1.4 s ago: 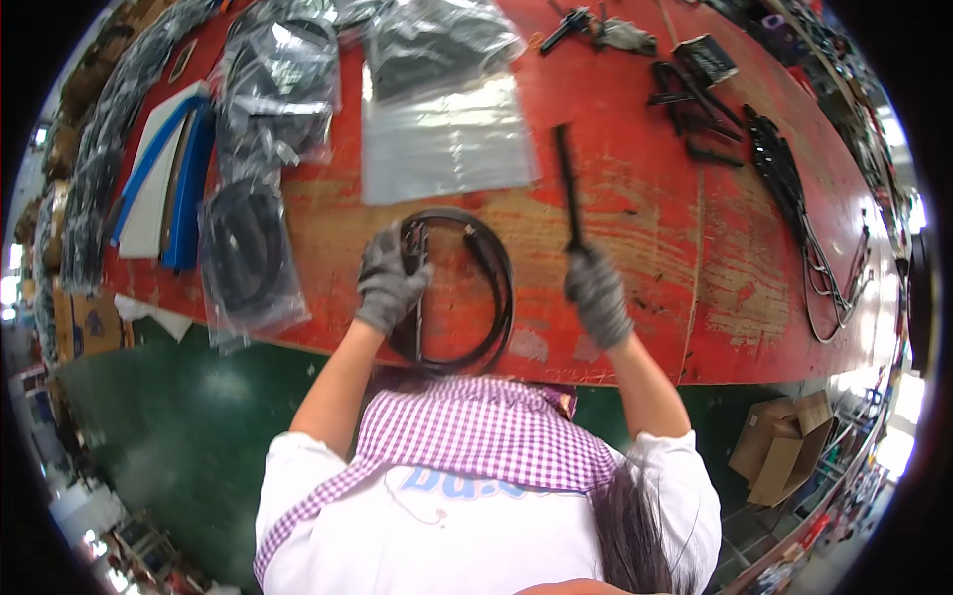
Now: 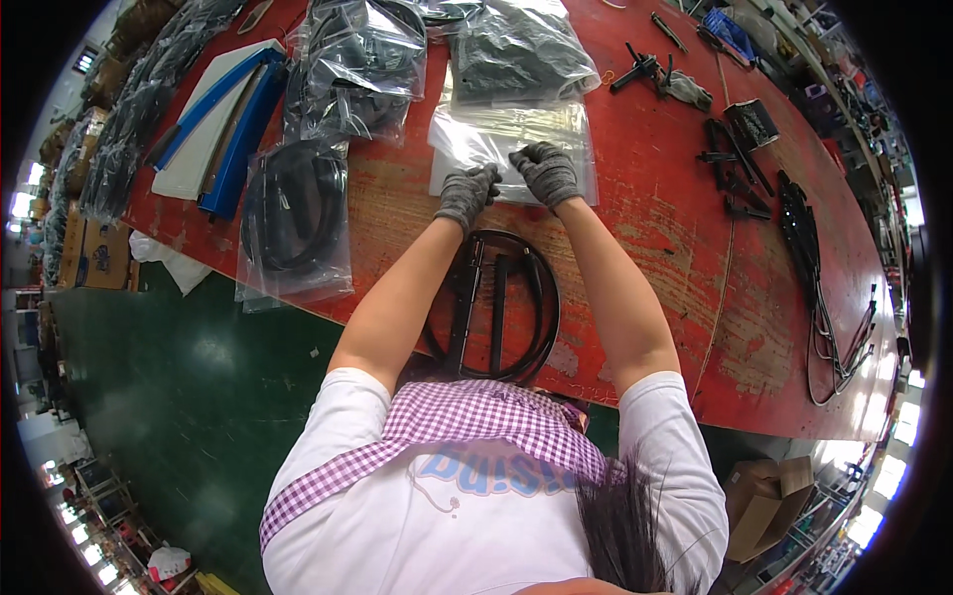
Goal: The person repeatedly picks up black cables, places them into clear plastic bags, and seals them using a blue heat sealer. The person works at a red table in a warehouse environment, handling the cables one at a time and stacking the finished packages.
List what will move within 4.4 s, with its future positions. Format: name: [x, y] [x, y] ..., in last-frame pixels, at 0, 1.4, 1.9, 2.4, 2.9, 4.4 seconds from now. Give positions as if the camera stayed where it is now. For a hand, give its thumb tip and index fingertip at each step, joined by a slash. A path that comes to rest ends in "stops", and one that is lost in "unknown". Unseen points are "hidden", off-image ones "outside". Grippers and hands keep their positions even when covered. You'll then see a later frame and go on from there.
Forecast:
black cable with electrode holder: [491, 308] [484, 315] [441, 325] [298, 190] [291, 196] [291, 196]
clear plastic bag: [511, 153] [494, 292] [436, 293] [301, 191] [291, 203] [291, 203]
bunch of black cables: [812, 275] [812, 275] [812, 275] [812, 275] [812, 275] [784, 264]
left hand: [492, 162]/[496, 177] [420, 348]/[430, 328] [267, 242]/[270, 218] [222, 259]/[219, 252] [509, 304]/[513, 300] [557, 304]/[572, 281]
right hand: [512, 154]/[518, 155] [536, 385]/[521, 358] [603, 231]/[572, 196] [375, 203]/[376, 202] [756, 250]/[762, 249] [772, 233]/[780, 239]

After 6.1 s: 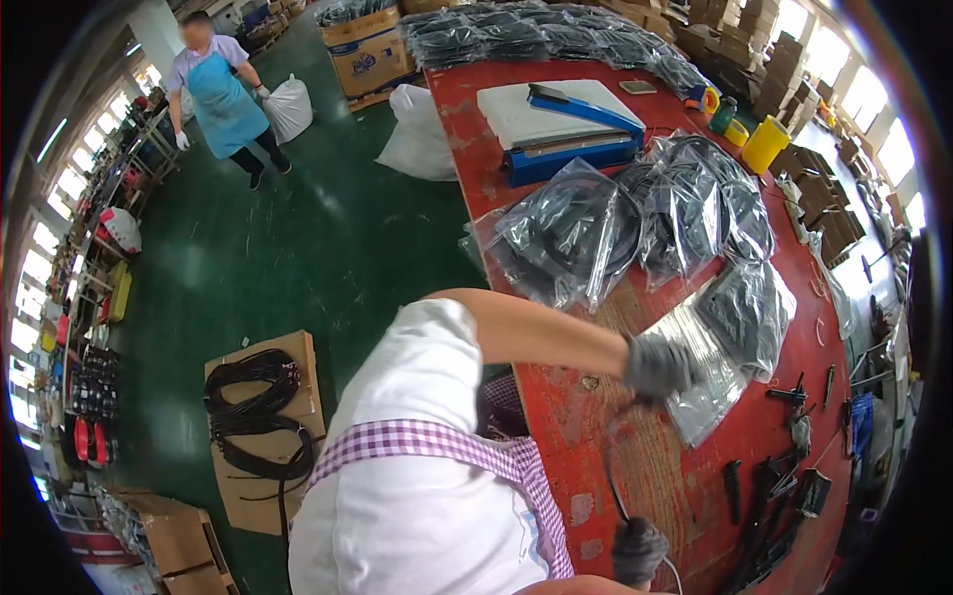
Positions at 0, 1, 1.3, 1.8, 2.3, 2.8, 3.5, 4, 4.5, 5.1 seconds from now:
black cable with electrode holder: [625, 439] [635, 389] [624, 423] [665, 442] [590, 420] [588, 427] [582, 428] [583, 428] [598, 424] [592, 430]
black wire brush: [733, 491] [733, 491] [733, 491] [733, 491] [733, 491] [733, 491] [719, 473] [589, 431] [593, 438] [587, 439]
left hand: [673, 406]/[670, 393] [698, 408]/[678, 421] [694, 428]/[664, 443] [639, 507]/[636, 489] [615, 431]/[634, 405] [604, 429]/[627, 397] [589, 412]/[605, 377] [582, 409]/[602, 375] [630, 392]/[652, 372] [687, 457]/[706, 450]
right hand: [635, 524]/[645, 520] [680, 414]/[692, 418] [700, 440]/[705, 450] [708, 429]/[699, 419] [632, 443]/[656, 426] [632, 444]/[653, 424] [702, 496]/[708, 493] [565, 444]/[601, 442] [575, 468]/[576, 477] [596, 503]/[600, 504]

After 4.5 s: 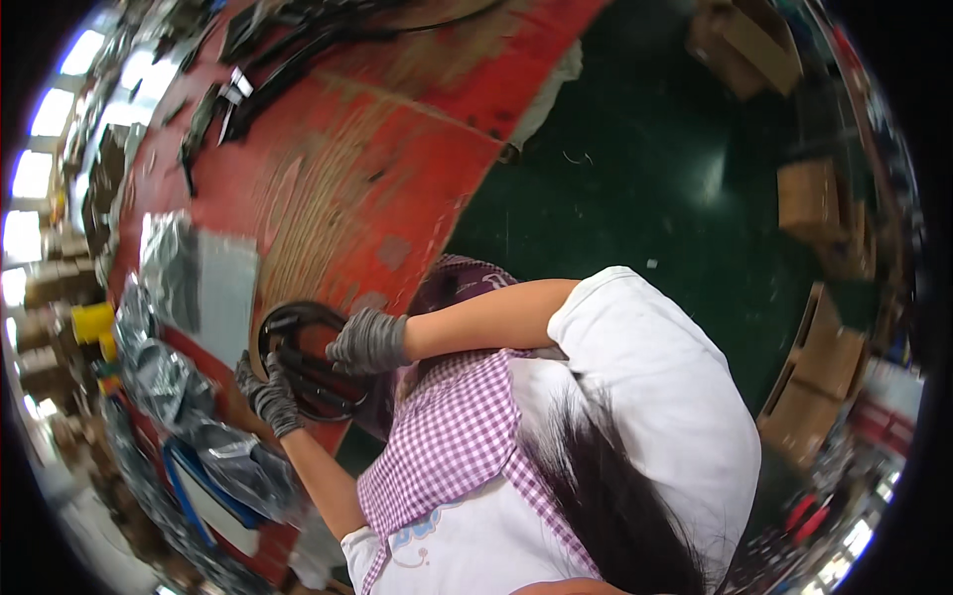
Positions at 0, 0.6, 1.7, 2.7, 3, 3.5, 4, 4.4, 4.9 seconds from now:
clear plastic bag: [223, 295] [223, 295] [223, 295] [231, 283] [232, 278] [231, 277] [233, 274] [237, 267] [240, 278]
left hand: [270, 357]/[245, 352] [246, 282]/[229, 269] [275, 392]/[264, 391] [247, 308]/[245, 313] [226, 321]/[225, 320] [220, 321]/[221, 321] [233, 297]/[234, 299] [248, 301]/[247, 299] [238, 346]/[235, 334]
right hand: [343, 365]/[351, 351] [353, 312]/[355, 303] [259, 300]/[255, 292] [236, 262]/[240, 250] [220, 259]/[222, 243] [226, 253]/[230, 242] [222, 222]/[214, 220] [237, 186]/[226, 185] [239, 300]/[234, 296]

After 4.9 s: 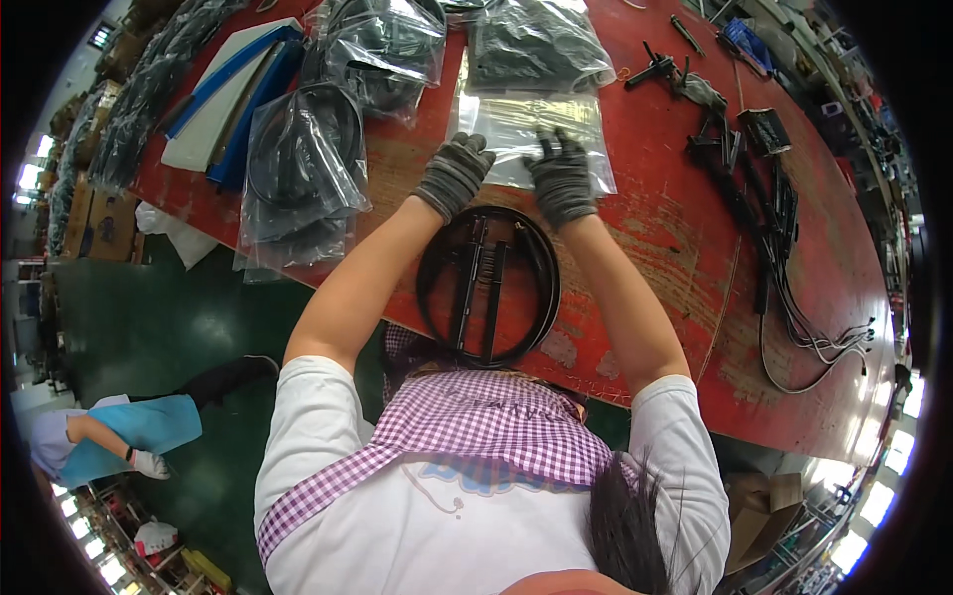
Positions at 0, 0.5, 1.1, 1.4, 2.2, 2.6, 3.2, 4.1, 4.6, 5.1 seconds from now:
black cable with electrode holder: [487, 286] [487, 286] [443, 301] [433, 274] [295, 145] stops
black wire brush: [493, 297] [493, 297] [462, 311] [399, 324] hidden hidden hidden hidden hidden hidden
clear plastic bag: [533, 141] [518, 204] [456, 266] [445, 234] [294, 149] stops
black cable with electrode holder: hidden hidden hidden hidden [767, 265] [760, 224] [620, 305] [503, 275] [349, 144] [568, 216]
left hand: [474, 166]/[485, 157] [445, 215]/[442, 207] [380, 357]/[388, 344] [266, 211]/[272, 196] [427, 263]/[434, 254] [481, 265]/[483, 256] [621, 234]/[620, 226] [505, 198]/[502, 178] [235, 113]/[235, 146] [520, 111]/[512, 153]
right hand: [534, 169]/[533, 156] [565, 251]/[567, 232] [555, 339]/[543, 325] [569, 157]/[537, 116] [659, 218]/[658, 210] [753, 221]/[751, 217] [622, 301]/[622, 294] [586, 313]/[602, 313] [696, 265]/[702, 271] [576, 154]/[594, 140]

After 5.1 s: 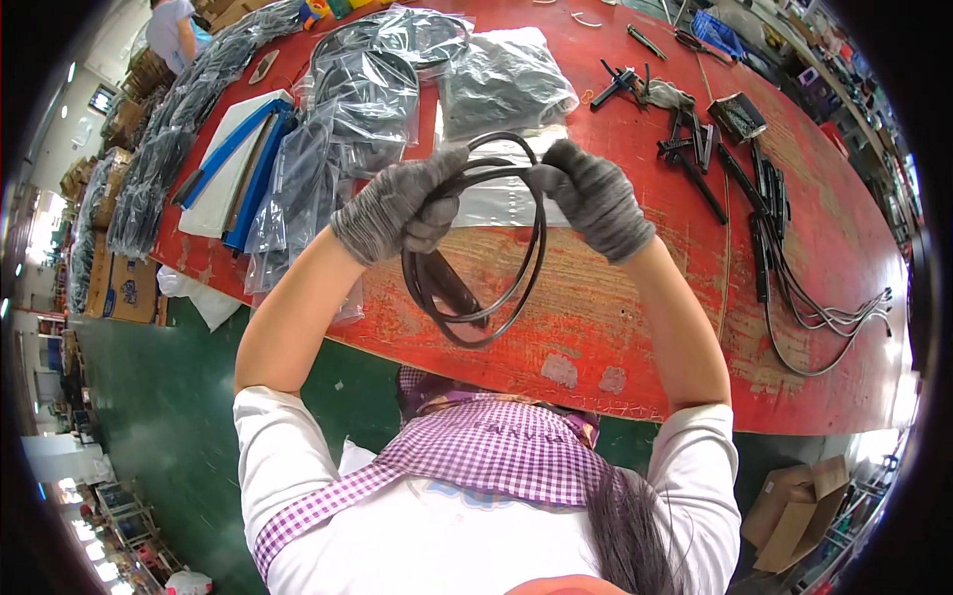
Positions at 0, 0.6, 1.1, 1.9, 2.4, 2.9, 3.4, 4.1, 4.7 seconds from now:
black cable with electrode holder: [474, 241] [504, 296] [488, 309] [482, 327] [483, 325] [489, 324] [484, 327] stops
black wire brush: [700, 186] [700, 186] [700, 186] [700, 186] [646, 215] [484, 327] stops
clear plastic bag: [499, 186] [499, 186] [499, 186] [499, 186] [499, 186] [499, 186] [493, 185] [491, 184] [491, 214]
left hand: [459, 160]/[457, 199] [540, 372]/[524, 356] [428, 295]/[387, 265] [463, 318]/[437, 280] [466, 316]/[440, 276] [467, 322]/[447, 279] [438, 312]/[433, 291] [449, 191]/[446, 186] [426, 259]/[443, 230]
right hand: [514, 187]/[532, 171] [569, 251]/[537, 265] [534, 285]/[534, 262] [609, 237]/[616, 220] [650, 238]/[649, 247] [500, 371]/[505, 373] [493, 212]/[498, 206] [490, 178]/[501, 170] [550, 273]/[540, 242]

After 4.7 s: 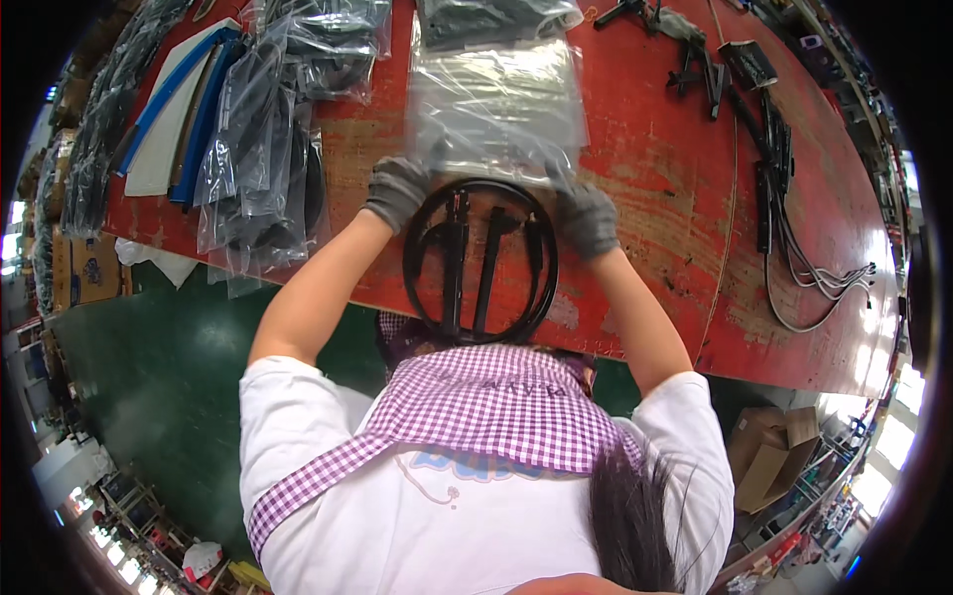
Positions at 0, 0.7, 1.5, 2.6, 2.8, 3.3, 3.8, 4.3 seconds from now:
black cable with electrode holder: [481, 262] [428, 300] [276, 101] stops
black wire brush: [487, 271] [413, 356] hidden hidden hidden hidden hidden hidden
clear plastic bag: [494, 131] [404, 307] [266, 128] [286, 106] stops
black cable with electrode holder: [765, 231] [765, 231] [765, 231] [677, 181] [682, 90] [584, 238] [686, 258] [578, 241]
left hand: [413, 180]/[434, 146] [249, 301]/[256, 269] [307, 207]/[313, 192] [445, 97]/[431, 119] [234, 68]/[242, 90] [282, 86]/[266, 137] [471, 114]/[474, 152] [540, 313]/[521, 305]
right hand: [558, 202]/[550, 167] [636, 234]/[622, 186] [629, 151]/[632, 138] [670, 223]/[680, 214] [694, 243]/[702, 249] [672, 197]/[681, 199] [538, 205]/[567, 189] [619, 192]/[582, 187]

